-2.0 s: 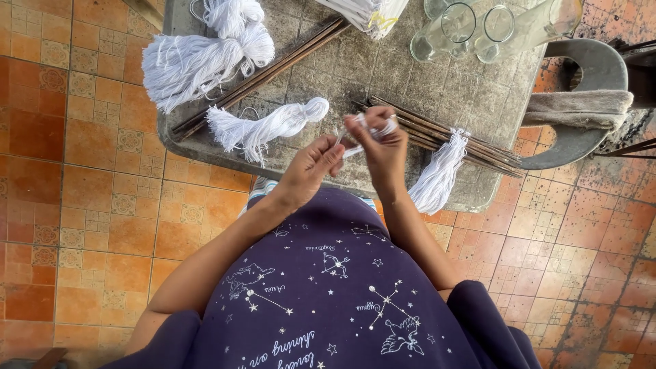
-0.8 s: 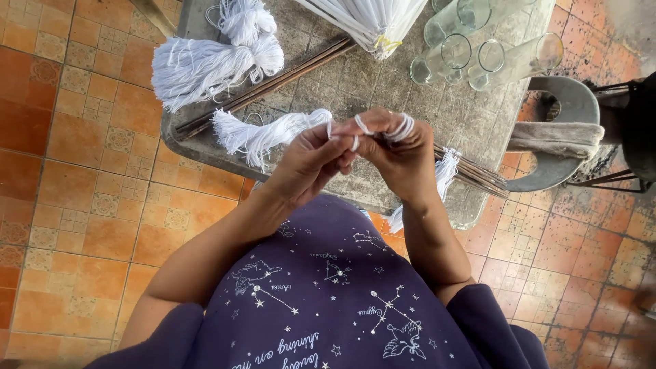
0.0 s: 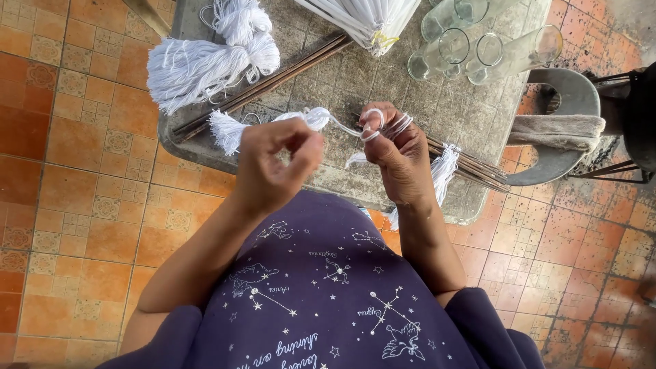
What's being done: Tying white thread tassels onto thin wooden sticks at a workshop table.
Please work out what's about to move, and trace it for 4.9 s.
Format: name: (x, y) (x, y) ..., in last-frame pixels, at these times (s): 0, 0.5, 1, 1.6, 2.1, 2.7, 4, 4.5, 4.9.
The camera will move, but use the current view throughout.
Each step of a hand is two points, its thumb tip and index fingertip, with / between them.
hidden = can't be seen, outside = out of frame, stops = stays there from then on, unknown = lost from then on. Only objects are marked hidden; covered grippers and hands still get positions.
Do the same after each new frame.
small bunch of looped white threads: (394, 126) (391, 130) (390, 131) (380, 133) (389, 142) (367, 151) (371, 143) (380, 138) (383, 138)
left hand: (319, 144)/(316, 161) (352, 129)/(351, 131) (352, 131)/(350, 133) (340, 124)/(337, 132) (328, 116)/(328, 125) (331, 121)/(331, 131) (343, 116)/(341, 124) (346, 137)/(343, 137) (344, 136)/(342, 133)
right hand: (364, 133)/(369, 133) (355, 144)/(362, 142) (352, 147)/(360, 142) (358, 133)/(353, 138) (351, 140)/(348, 140) (382, 125)/(369, 140) (336, 151)/(340, 148) (352, 135)/(355, 136) (357, 136)/(360, 138)

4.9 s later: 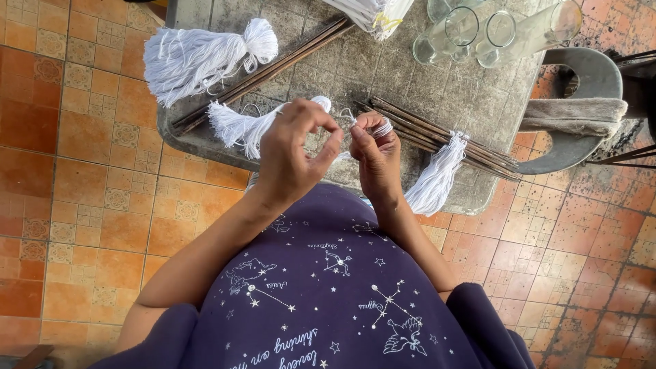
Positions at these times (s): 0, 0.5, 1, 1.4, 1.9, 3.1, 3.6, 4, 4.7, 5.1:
small bunch of looped white threads: (380, 128) (381, 131) (384, 131) (373, 135) (372, 160) (372, 135) (377, 138) (379, 141) (371, 138) (357, 114)
left hand: (336, 128)/(334, 125) (341, 134)/(338, 138) (329, 137)/(327, 139) (355, 158)/(349, 123) (352, 141)/(352, 139) (334, 132)/(329, 133) (340, 133)/(342, 129) (329, 118)/(331, 117) (335, 139)/(330, 141) (349, 134)/(349, 123)
right hand: (353, 127)/(356, 129) (352, 129)/(357, 132) (360, 128)/(363, 127) (371, 127)/(369, 125) (404, 143)/(400, 141) (344, 141)/(344, 139) (349, 135)/(349, 135) (357, 132)/(350, 136) (343, 150)/(347, 149) (345, 102)/(329, 88)

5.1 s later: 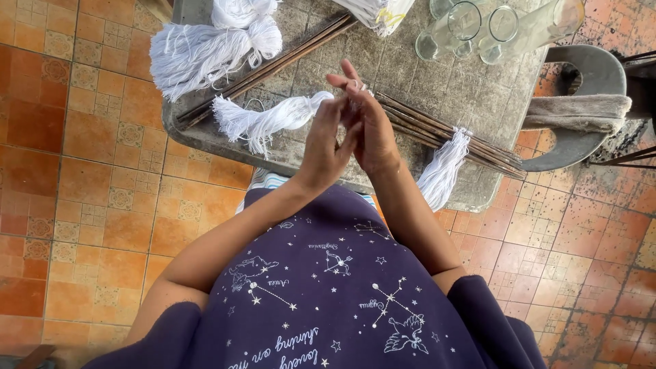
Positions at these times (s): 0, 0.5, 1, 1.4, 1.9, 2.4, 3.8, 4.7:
small bunch of looped white threads: (359, 103) (341, 125) (345, 131) (353, 135) (333, 129) (368, 81) (371, 123) (387, 114)
white thread strand: hidden hidden hidden hidden hidden (336, 81) (352, 97) (358, 112)
left hand: (352, 123)/(351, 113) (286, 147)/(283, 145) (296, 89)/(298, 80) (318, 112)/(315, 109) (315, 106)/(312, 105) (305, 107)/(313, 103) (349, 107)/(349, 113) (351, 124)/(350, 129)
right hand: (347, 89)/(332, 76) (404, 73)/(397, 80) (362, 95)/(358, 96) (339, 108)/(336, 112) (317, 98)/(318, 106) (353, 76)/(351, 81) (333, 126)/(337, 127) (367, 103)/(356, 101)

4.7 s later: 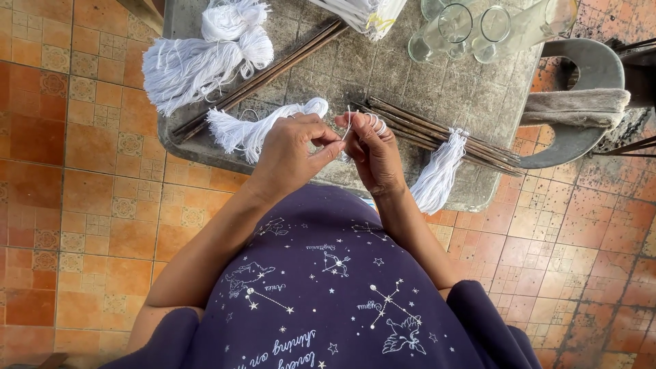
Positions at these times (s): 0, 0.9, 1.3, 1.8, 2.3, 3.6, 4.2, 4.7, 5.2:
small bunch of looped white threads: (377, 126) (432, 134) (401, 126) (366, 106) (393, 125) (374, 125) (372, 126) (367, 130) (373, 128)
white thread strand: (347, 126) (357, 122) (338, 126) (321, 117) (322, 134) (344, 125) (343, 127) (332, 126) (337, 132)
left hand: (340, 139)/(340, 145) (279, 111)/(275, 116) (331, 122)/(330, 124) (311, 135)/(322, 131) (334, 133)/(341, 124) (331, 124)/(329, 127) (335, 133)/(338, 125) (316, 115)/(319, 117) (318, 132)/(319, 138)
right hand: (357, 117)/(346, 115) (424, 118)/(420, 117) (349, 131)/(361, 110) (314, 110)/(311, 108) (351, 140)/(354, 135) (331, 134)/(341, 133) (348, 124)/(349, 132) (344, 132)/(335, 131) (363, 120)/(335, 119)

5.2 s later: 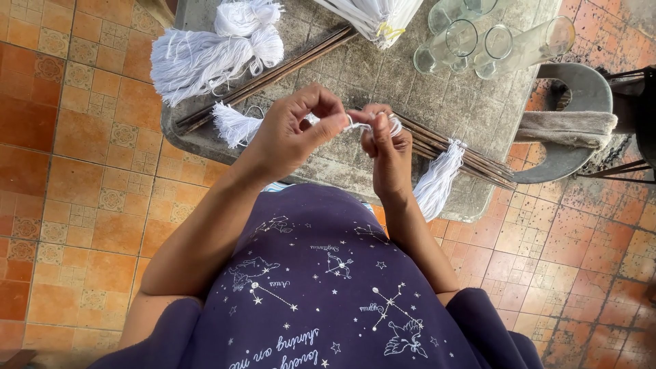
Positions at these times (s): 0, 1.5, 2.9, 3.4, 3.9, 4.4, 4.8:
small bunch of looped white threads: (391, 125) (413, 121) (400, 116) (364, 137) (355, 122) (386, 87) (375, 141)
white thread strand: hidden hidden hidden hidden hidden (350, 74) (353, 113)
left hand: (342, 123)/(342, 128) (397, 127)/(387, 120) (382, 138)/(375, 136) (301, 168)/(298, 171) (308, 114)/(309, 111) (306, 110)/(305, 111) (355, 72)/(369, 83)
right hand: (382, 115)/(354, 114) (449, 106)/(395, 85) (431, 99)/(363, 86) (427, 90)/(420, 95) (315, 103)/(324, 105) (383, 68)/(388, 71) (344, 145)/(350, 144)

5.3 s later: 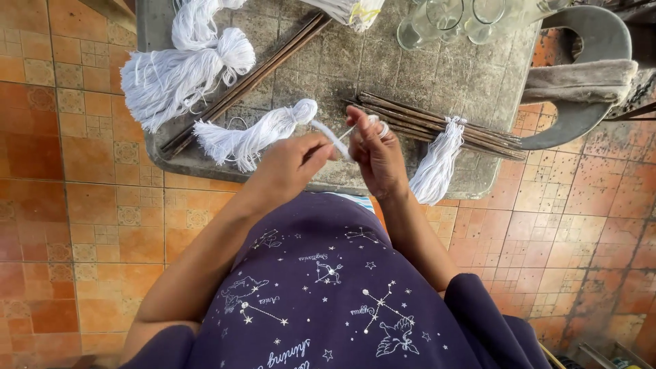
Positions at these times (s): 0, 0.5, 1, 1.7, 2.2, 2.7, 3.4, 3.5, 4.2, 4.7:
small bunch of looped white threads: (373, 129) (372, 142) (355, 162) (412, 142) (438, 150) (338, 140) (343, 191) (345, 179) (344, 155) (340, 152)
white thread strand: (345, 133) (356, 129) (339, 153) (345, 127) (315, 158) (285, 165) (252, 199) (248, 193) (298, 174) (300, 174)
left hand: (331, 142)/(328, 162) (295, 124)/(315, 120) (337, 139)/(339, 147) (254, 137)/(275, 148) (288, 158)/(291, 157) (282, 187)/(296, 189) (269, 211)/(275, 203) (270, 208)/(273, 203) (280, 170)/(280, 170) (284, 170)/(278, 172)
right hand: (362, 119)/(350, 110) (335, 142)/(328, 151) (312, 167)/(317, 177) (417, 115)/(405, 107) (433, 124)/(443, 109) (275, 159)/(284, 153) (291, 212)/(299, 200) (290, 199)/(302, 187) (293, 178)/(309, 166) (298, 180)/(310, 170)

